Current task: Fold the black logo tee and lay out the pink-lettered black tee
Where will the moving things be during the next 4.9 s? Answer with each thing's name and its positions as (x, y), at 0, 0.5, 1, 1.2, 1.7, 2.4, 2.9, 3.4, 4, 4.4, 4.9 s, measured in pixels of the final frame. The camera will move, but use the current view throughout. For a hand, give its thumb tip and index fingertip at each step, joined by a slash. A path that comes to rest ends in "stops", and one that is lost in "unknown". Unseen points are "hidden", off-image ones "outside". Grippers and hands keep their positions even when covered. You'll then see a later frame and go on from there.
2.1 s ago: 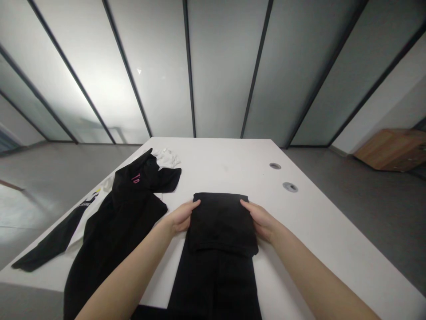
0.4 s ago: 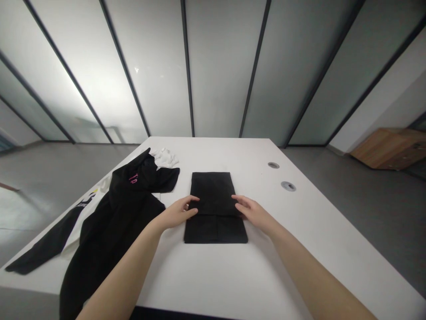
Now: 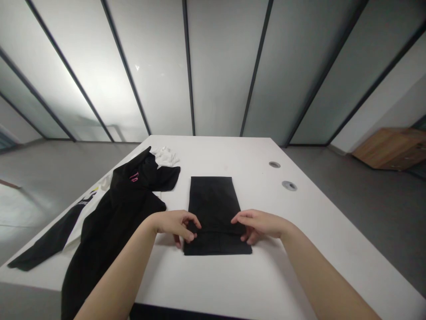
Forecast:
folded black logo tee: (215, 212) (214, 192) (215, 194) (214, 194) (216, 196) (217, 190) (217, 186) (217, 188) (214, 193) (217, 210) (217, 210)
left hand: (195, 243)/(201, 231) (199, 215)/(199, 201) (196, 222)/(199, 212) (195, 224)/(199, 212) (191, 226)/(195, 219) (191, 210)/(193, 206) (194, 208)/(196, 205) (194, 210)/(198, 210) (204, 212)/(206, 210) (210, 211)/(213, 204) (212, 213)/(210, 197)
right hand: (233, 218)/(232, 224) (233, 204)/(229, 198) (235, 202)/(234, 203) (234, 209)/(232, 205) (236, 216)/(232, 211) (235, 217)/(229, 208) (237, 210)/(234, 201) (234, 214)/(232, 208) (230, 211)/(227, 213) (226, 215)/(219, 209) (221, 219)/(215, 205)

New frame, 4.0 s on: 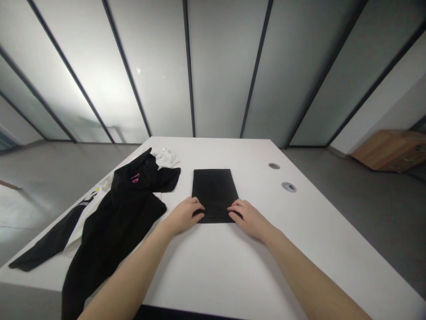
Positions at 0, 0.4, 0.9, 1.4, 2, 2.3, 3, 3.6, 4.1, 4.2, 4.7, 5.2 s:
folded black logo tee: (214, 194) (217, 212) (217, 212) (217, 211) (219, 245) (219, 252) (218, 262) (218, 260) (218, 260) (216, 260) (218, 261) (221, 246)
left hand: (205, 213)/(206, 211) (210, 212)/(213, 205) (212, 214)/(210, 198) (209, 209)/(205, 191) (215, 217)/(217, 210) (216, 219)/(216, 207) (213, 213)/(207, 199) (195, 208)/(194, 207) (200, 207)/(197, 208) (200, 211)/(197, 215) (195, 221)/(183, 225) (196, 198)/(207, 212)
right hand: (230, 212)/(227, 214) (226, 216)/(219, 210) (221, 220)/(215, 206) (226, 211)/(223, 199) (220, 217)/(215, 216) (218, 220)/(214, 212) (215, 221)/(216, 206) (234, 209)/(236, 209) (232, 212)/(231, 208) (234, 219)/(235, 220) (235, 225)/(236, 227) (239, 200)/(230, 200)

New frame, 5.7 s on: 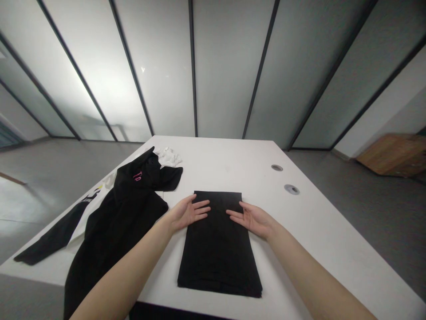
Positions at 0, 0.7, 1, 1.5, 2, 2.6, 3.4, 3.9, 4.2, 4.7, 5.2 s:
folded black logo tee: (219, 239) (220, 226) (220, 236) (225, 236) (222, 240) (226, 244) (222, 236) (226, 262) (221, 230) (219, 214) (219, 201)
left hand: (197, 195)/(206, 199) (195, 191)/(203, 195) (198, 197)/(201, 201) (203, 199)/(201, 194) (208, 206)/(210, 201) (203, 206)/(208, 206) (207, 202)/(212, 203) (206, 231)/(210, 225) (205, 205)/(208, 199) (200, 197)/(200, 190) (203, 207)/(202, 200)
right hand: (237, 205)/(235, 203) (244, 201)/(239, 195) (238, 209)/(239, 207) (243, 201)/(231, 204) (233, 206)/(224, 209) (240, 207)/(229, 205) (233, 202)/(223, 206) (240, 221)/(230, 217) (237, 206)/(229, 202) (239, 198)/(232, 199) (236, 206)/(233, 201)

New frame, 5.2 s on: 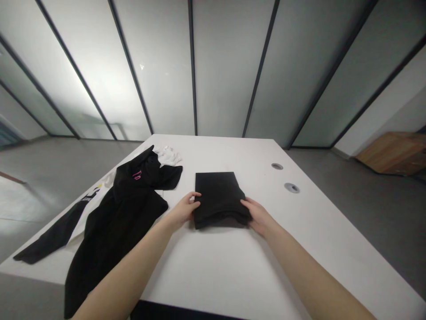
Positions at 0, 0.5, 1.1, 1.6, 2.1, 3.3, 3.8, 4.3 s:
folded black logo tee: (219, 199) (219, 189) (219, 187) (220, 190) (218, 192) (220, 192) (216, 210) (222, 196)
left hand: (204, 205)/(202, 198) (207, 213)/(206, 207) (202, 211)/(205, 208) (203, 206)/(204, 203) (205, 203)/(201, 194) (211, 223)/(213, 213) (211, 214)/(211, 218) (210, 222)/(216, 209)
right hand: (236, 204)/(233, 200) (244, 200)/(243, 195) (247, 199)/(246, 197) (247, 200)/(243, 196) (241, 203)/(239, 200) (243, 205)/(245, 206) (237, 216)/(234, 202) (250, 191)/(253, 185)

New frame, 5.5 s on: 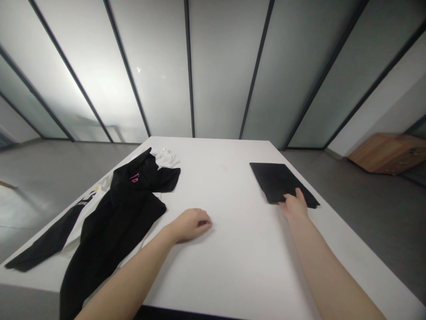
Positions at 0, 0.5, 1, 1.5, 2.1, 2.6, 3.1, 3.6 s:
pink-lettered black tee: (120, 219) (120, 219) (120, 219) (120, 219) (120, 219) (120, 220) (122, 216) (143, 221)
left hand: (209, 227)/(211, 229) (209, 226)/(211, 229) (210, 225)/(211, 228) (209, 222)/(210, 225) (178, 190)/(175, 181) (166, 187)/(148, 180) (192, 202)/(188, 180) (187, 194)/(183, 181)
right hand: (282, 191)/(298, 186) (277, 190)/(296, 181) (264, 195)/(266, 189) (265, 192)/(264, 188) (253, 200)/(252, 194) stops

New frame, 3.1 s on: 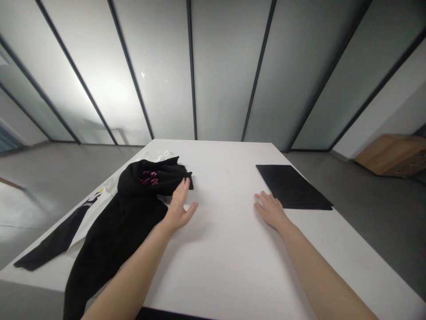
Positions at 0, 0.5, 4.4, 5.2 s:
pink-lettered black tee: (128, 217) (147, 222) (206, 218) (210, 229)
left hand: (195, 204)/(191, 182) (190, 196)/(186, 183) (176, 188)/(180, 190) (192, 218)/(199, 221)
right hand: (256, 203)/(255, 196) (255, 203)/(253, 197) (268, 187)/(265, 184) (252, 192)/(250, 196)

